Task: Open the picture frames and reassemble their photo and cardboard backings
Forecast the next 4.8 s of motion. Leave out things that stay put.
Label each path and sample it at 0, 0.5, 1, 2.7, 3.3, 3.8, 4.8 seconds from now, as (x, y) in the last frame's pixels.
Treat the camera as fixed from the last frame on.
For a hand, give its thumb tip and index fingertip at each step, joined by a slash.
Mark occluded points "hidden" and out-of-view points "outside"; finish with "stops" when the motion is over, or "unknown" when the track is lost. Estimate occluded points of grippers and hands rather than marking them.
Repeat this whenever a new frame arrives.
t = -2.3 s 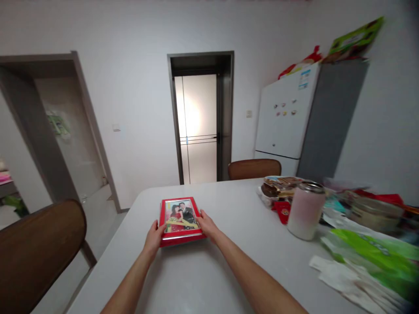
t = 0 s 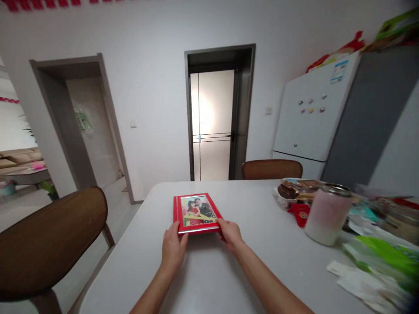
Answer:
red picture frame: (197, 213) (221, 277) (211, 303) (205, 294) (204, 297) (207, 289) (219, 295)
brown cardboard backing with stand: hidden (223, 281) (210, 303) (207, 292) (203, 297) (206, 290) (147, 303)
photo of couple in red dress and dark suit: (197, 211) hidden hidden hidden hidden hidden (221, 290)
left hand: (186, 234)/(182, 223) (203, 256)/(200, 236) (180, 288)/(175, 255) unknown

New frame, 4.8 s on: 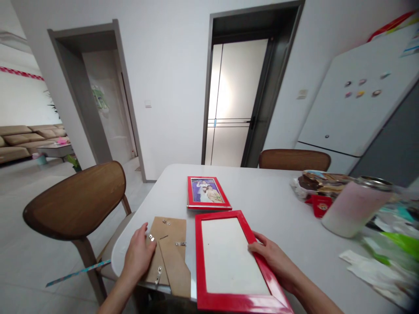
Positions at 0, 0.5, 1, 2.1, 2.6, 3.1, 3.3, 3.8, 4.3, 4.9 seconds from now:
red picture frame: (230, 256) (239, 259) (246, 259) (241, 256) (241, 256) (241, 256) (241, 256) (241, 256) (241, 256) (231, 246)
brown cardboard backing with stand: (167, 254) (165, 250) (165, 250) (165, 250) (165, 250) (165, 250) (165, 250) (164, 250) (223, 254) (228, 250)
photo of couple in red dress and dark suit: (230, 255) (222, 237) (204, 251) (242, 249) (245, 255) (241, 256) (235, 256) (237, 255) (237, 255) hidden
left hand: (156, 238)/(150, 222) (230, 269)/(235, 235) (185, 267)/(185, 251) (217, 258)/(210, 236) outside/(239, 271) outside/(237, 274) outside/(236, 275) (148, 285)/(158, 254) (218, 294)/(218, 259) (228, 309)/(222, 274)
right hand: (250, 245)/(242, 230) (250, 241)/(252, 223) (263, 245)/(261, 237) (251, 239)/(243, 223) (257, 241)/(245, 228) (250, 239)/(248, 237) (246, 242)/(249, 236) (167, 284)/(171, 253) (250, 282)/(234, 256) (245, 249)/(237, 244)

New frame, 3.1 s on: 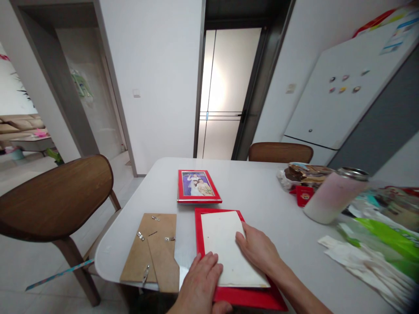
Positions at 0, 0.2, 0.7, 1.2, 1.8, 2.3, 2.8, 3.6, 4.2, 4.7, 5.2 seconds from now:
red picture frame: (232, 255) (232, 255) (232, 255) (232, 255) (219, 244) (215, 244) (215, 243) (209, 243) (213, 242) (217, 242) (208, 246)
brown cardboard backing with stand: (153, 249) (153, 249) (151, 248) (212, 249) (217, 244) (215, 244) (215, 244) (209, 243) (224, 238) (210, 242) (209, 246)
left hand: (226, 308)/(225, 267) (229, 306)/(224, 267) (135, 284)/(145, 251) (207, 288)/(207, 253) (216, 302)/(211, 267) (214, 299)/(209, 276) (209, 299)/(204, 279) (200, 290)/(198, 277) unknown
right hand: (239, 231)/(236, 229) (234, 234)/(237, 228) (154, 283)/(159, 250) (237, 275)/(223, 250) (234, 241)/(226, 237) (234, 245)/(228, 239) (230, 237)/(228, 241) (219, 272)/(210, 270) (218, 274)/(208, 267) (192, 228)/(191, 230) (201, 212)/(200, 215)

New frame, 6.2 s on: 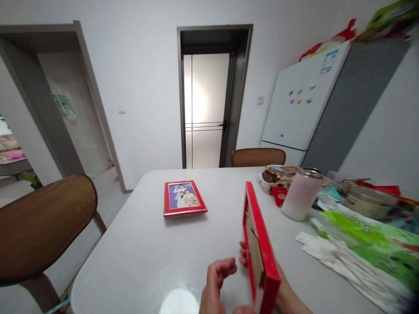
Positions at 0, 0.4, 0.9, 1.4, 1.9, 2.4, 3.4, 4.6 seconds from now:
red picture frame: (257, 251) (264, 239) (257, 236) stops
red picture frame: (184, 197) (184, 197) (184, 197) (184, 219) (194, 270) (195, 269) (191, 270) (189, 270)
brown cardboard backing with stand: hidden hidden hidden hidden (166, 282) (182, 271) (178, 269) (172, 271)
purple wedding photo with cream backing paper: (184, 196) (184, 196) (184, 196) (185, 217) hidden hidden hidden hidden
left hand: (249, 311)/(232, 266) (246, 270)/(248, 244) (206, 237)/(202, 226) (165, 225)/(166, 222) outside/(235, 312) (171, 269)/(169, 245) (166, 266)/(169, 244) (166, 268)/(169, 244)
right hand: (250, 240)/(237, 232) (273, 223)/(271, 217) (220, 212)/(218, 203) (184, 224)/(183, 218) (208, 248)/(202, 235) (211, 255)/(205, 246) (182, 238)/(180, 234) (193, 278)/(188, 259)

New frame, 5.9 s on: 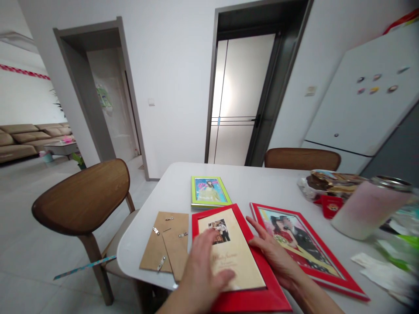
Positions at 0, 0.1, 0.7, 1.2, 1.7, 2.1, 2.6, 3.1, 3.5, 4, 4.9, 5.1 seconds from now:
red picture frame: (232, 256) (231, 256) (232, 256) (232, 254) (232, 254) (232, 254) (232, 254) (232, 254) (232, 254) (232, 254) (229, 245) (229, 245)
brown cardboard backing with stand: (168, 243) (168, 243) (168, 243) (168, 243) (168, 243) (168, 243) (168, 243) (171, 240) (163, 248) (228, 251) (231, 241) (230, 240)
purple wedding photo with cream backing paper: (229, 249) (229, 250) (195, 246) (195, 247) (197, 229) (234, 248) (231, 251) (228, 250) (231, 253) (231, 253) hidden hidden
left hand: (225, 270)/(215, 231) (262, 300)/(245, 242) (174, 260)/(174, 240) (189, 279)/(190, 246) (192, 251)/(198, 231) (213, 250)/(204, 230) (222, 287)/(219, 256) (169, 288)/(170, 249) (157, 283)/(163, 254) (229, 296)/(228, 264) (229, 297)/(221, 264) (228, 298)/(221, 265)
right hand: (249, 239)/(248, 220) (245, 235)/(247, 217) (250, 242)/(245, 231) (225, 242)/(222, 228) (212, 226)/(212, 216) (246, 235)/(237, 221) (243, 233)/(235, 222) (215, 251)/(209, 240) (177, 268)/(172, 243) (255, 284)/(245, 263) (240, 240)/(237, 236) (241, 242)/(240, 242)

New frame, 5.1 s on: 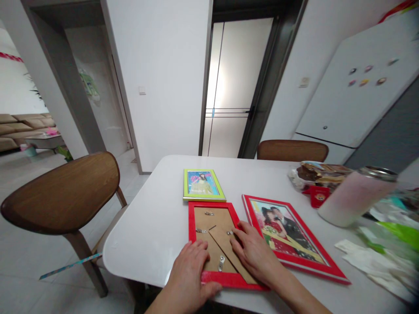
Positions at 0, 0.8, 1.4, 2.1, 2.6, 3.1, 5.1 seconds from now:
red picture frame: (219, 242) (212, 242) (211, 243) (213, 244) (217, 241) hidden (304, 221)
brown cardboard backing with stand: (219, 242) (211, 242) (210, 242) (213, 243) (222, 241) hidden hidden
lime green picture frame: (203, 185) (203, 185) (203, 185) (203, 185) (203, 185) (203, 185) (177, 201)
left hand: (218, 292)/(212, 259) (211, 293)/(207, 266) (209, 294)/(204, 272) (212, 304)/(206, 267) (209, 273)/(200, 275) unknown
right hand: (232, 235)/(230, 235) (214, 253)/(203, 245) (194, 228)/(195, 233) (205, 207)/(207, 211) (250, 220)/(239, 219) (239, 229)/(228, 225) (212, 232)/(214, 212)

